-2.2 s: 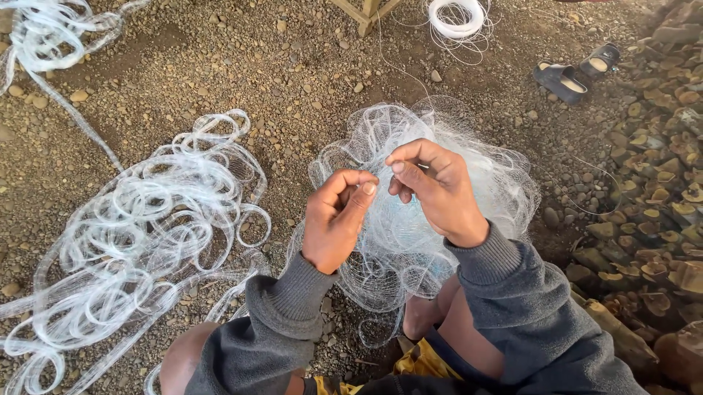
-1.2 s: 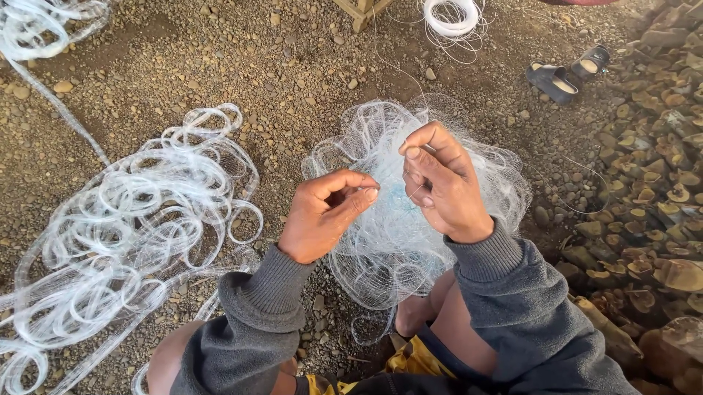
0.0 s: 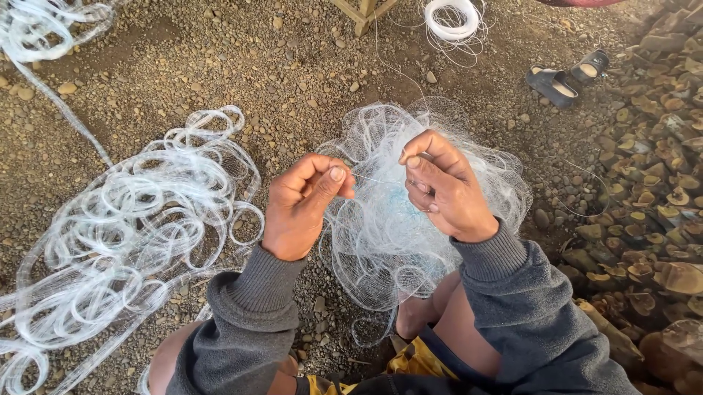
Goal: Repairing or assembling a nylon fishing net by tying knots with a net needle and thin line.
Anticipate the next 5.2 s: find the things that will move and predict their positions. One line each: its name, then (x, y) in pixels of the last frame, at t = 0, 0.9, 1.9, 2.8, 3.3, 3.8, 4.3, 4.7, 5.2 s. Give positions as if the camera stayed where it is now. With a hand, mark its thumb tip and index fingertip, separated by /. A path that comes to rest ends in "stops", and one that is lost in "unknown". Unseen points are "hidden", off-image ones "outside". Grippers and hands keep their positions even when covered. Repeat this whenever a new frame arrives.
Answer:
thin white threading needle with line: (403, 162) (401, 169) (394, 172) (374, 188) (366, 177) (363, 179) (359, 181) (356, 179) (356, 174)
left hand: (341, 169)/(350, 173) (373, 191)/(380, 191) (354, 193)/(365, 203) (365, 189)/(371, 186) (339, 180)/(348, 172) (346, 185)/(353, 174) (349, 183)/(353, 169) (339, 175)/(346, 166) (328, 174)/(340, 171)
right hand: (410, 157)/(404, 157) (407, 164)/(399, 162) (400, 171)/(396, 171) (382, 189)/(381, 194) (390, 188)/(388, 192) (369, 187)/(359, 168) (366, 190)/(367, 202) (378, 186)/(378, 198) (391, 173)/(384, 182)

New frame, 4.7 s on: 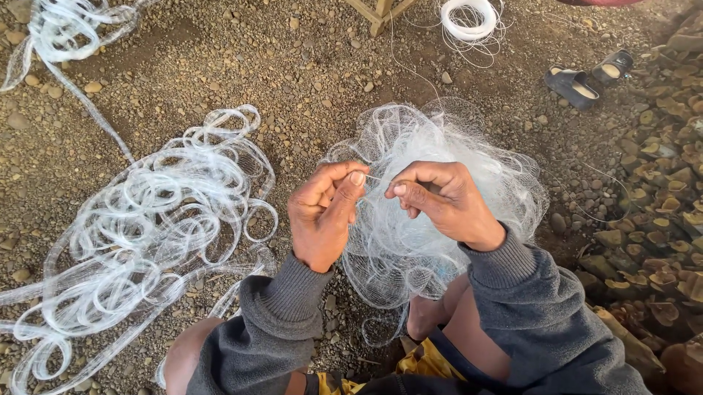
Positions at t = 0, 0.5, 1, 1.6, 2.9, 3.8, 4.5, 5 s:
translucent nylon fishing net: (424, 204) (424, 205) (424, 206) (424, 201) (432, 197) (440, 198) stops
thin white threading needle with line: (373, 179) (373, 174) (353, 166) (355, 162) (353, 168) (401, 156) (411, 148) (407, 147)
left hand: (357, 174)/(364, 166) (346, 173)/(357, 170) (320, 164)/(333, 162) (280, 151)/(287, 150) (324, 150)/(334, 157) (376, 203)/(376, 188) (381, 197)/(387, 198) (372, 191)/(382, 192)
right hand: (394, 186)/(395, 198) (409, 173)/(401, 182) (406, 179)/(400, 186) (480, 169)/(476, 169) (367, 183)/(356, 196) (408, 154)/(394, 165) (418, 149)/(402, 161) (412, 151)/(400, 160)

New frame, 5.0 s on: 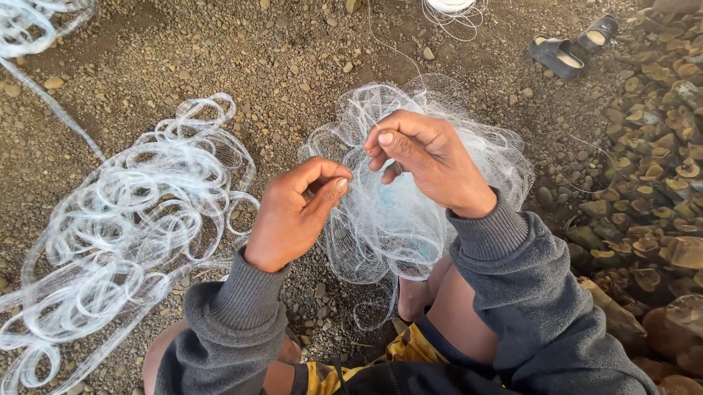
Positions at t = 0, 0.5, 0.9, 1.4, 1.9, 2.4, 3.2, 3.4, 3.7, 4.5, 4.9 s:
thin white threading needle with line: (373, 129) (348, 128) (377, 98) (411, 83) (402, 97) (401, 93) (378, 163) (402, 168) (399, 163) (384, 168) (373, 163)
left hand: (341, 178)/(352, 178) (339, 180)/(350, 180) (361, 190)/(366, 168) (394, 204)/(393, 185) (399, 193)/(402, 192) (378, 179)/(382, 182) (357, 169)/(365, 178) (355, 168)/(362, 177) (346, 166)/(354, 173) (346, 160)/(352, 163) (346, 159)/(352, 154)
right hand: (379, 133)/(368, 144) (367, 141)/(357, 150) (392, 120)/(377, 128) (424, 103)/(405, 108) (416, 115)/(398, 119) (409, 120)/(392, 130) (402, 160)/(397, 157) (412, 158)/(405, 166) (413, 153)/(411, 171) (400, 166)/(393, 179) (387, 168)/(378, 168)

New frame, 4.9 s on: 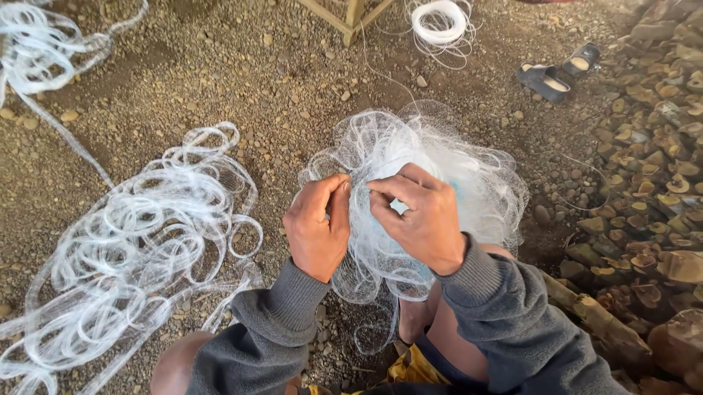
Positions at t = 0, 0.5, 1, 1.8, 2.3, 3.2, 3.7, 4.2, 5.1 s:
thin white threading needle with line: (366, 184) (355, 184) (345, 178) (352, 171) (343, 183) (378, 183) (367, 183) (355, 193) (372, 152)
left hand: (341, 181)/(346, 177) (343, 183)/(346, 172) (341, 190)/(334, 158) (355, 196)/(353, 183) (344, 192)/(350, 194) (329, 188)/(337, 200) (338, 189)/(343, 193) (348, 196)/(347, 206) (378, 216)/(369, 193)
right hand: (379, 189)/(371, 189) (362, 188)/(363, 194) (369, 179)/(371, 185) (377, 178)/(379, 180) (365, 189)/(368, 190) (396, 180)/(384, 189) (383, 183)/(373, 183) (364, 192)/(352, 176) (397, 158)/(389, 160)

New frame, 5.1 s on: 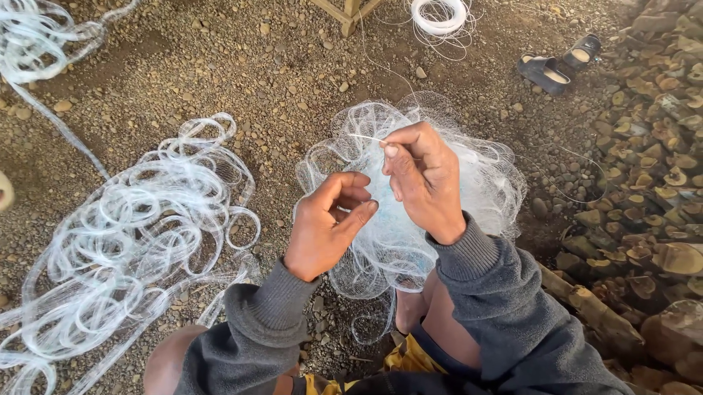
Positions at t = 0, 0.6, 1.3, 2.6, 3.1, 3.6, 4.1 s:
thin white threading needle with line: (368, 138) (358, 143) (374, 145) (356, 170) (363, 184) (353, 174) (322, 168)
left hand: (374, 203)/(366, 181) (359, 188)/(364, 186) (354, 183)/(367, 187) (331, 175)/(337, 174) (332, 176)/(342, 183) (340, 170)/(345, 175) (328, 170)/(334, 173)
right hand: (394, 145)/(386, 147) (383, 151)/(375, 153) (394, 142)/(387, 146) (383, 165)/(377, 172) (389, 178)/(383, 184) (369, 177)/(362, 176) (378, 172)/(372, 150)

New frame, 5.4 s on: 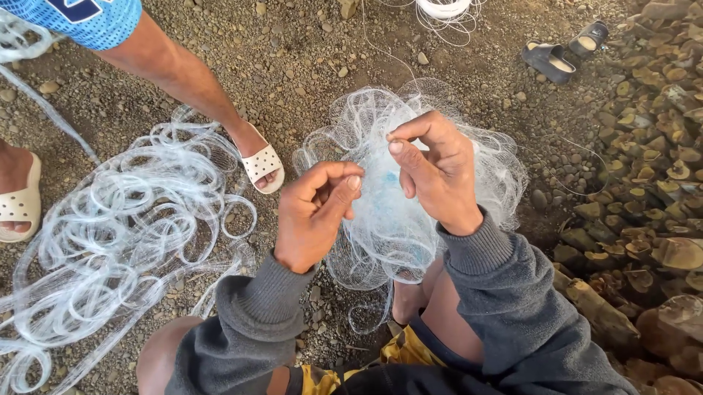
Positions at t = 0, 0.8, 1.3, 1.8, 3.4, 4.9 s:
translucent nylon fishing net: (404, 187) (401, 188) (396, 189) (396, 192) (396, 216) (396, 219)
thin white threading needle with line: (387, 138) (373, 161) (368, 170) hidden hidden (359, 187)
left hand: (354, 180)/(360, 172) (334, 168)/(342, 170) (332, 169)/(337, 176) (334, 172)/(339, 180) (373, 201)/(372, 192) (343, 191)/(344, 190)
right hand: (396, 141)/(393, 137) (381, 158)/(379, 157) (376, 166)/(376, 164) (372, 183)/(363, 165) (407, 170)/(383, 164) (378, 181)/(377, 190)

